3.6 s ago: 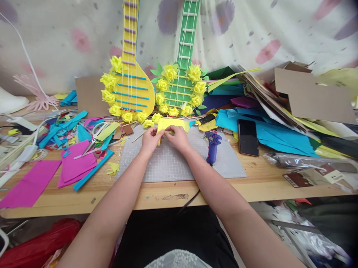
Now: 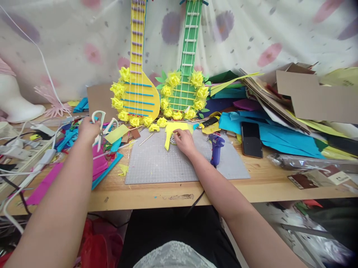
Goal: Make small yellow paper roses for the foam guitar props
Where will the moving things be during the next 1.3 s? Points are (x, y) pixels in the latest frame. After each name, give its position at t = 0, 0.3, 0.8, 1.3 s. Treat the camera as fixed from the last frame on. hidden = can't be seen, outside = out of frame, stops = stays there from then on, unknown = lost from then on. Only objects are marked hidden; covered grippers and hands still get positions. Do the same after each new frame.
yellow paper strip: (169, 134) (169, 134) (167, 146) (167, 146)
cream-handled scissors: hidden (116, 114) (171, 127) (179, 131)

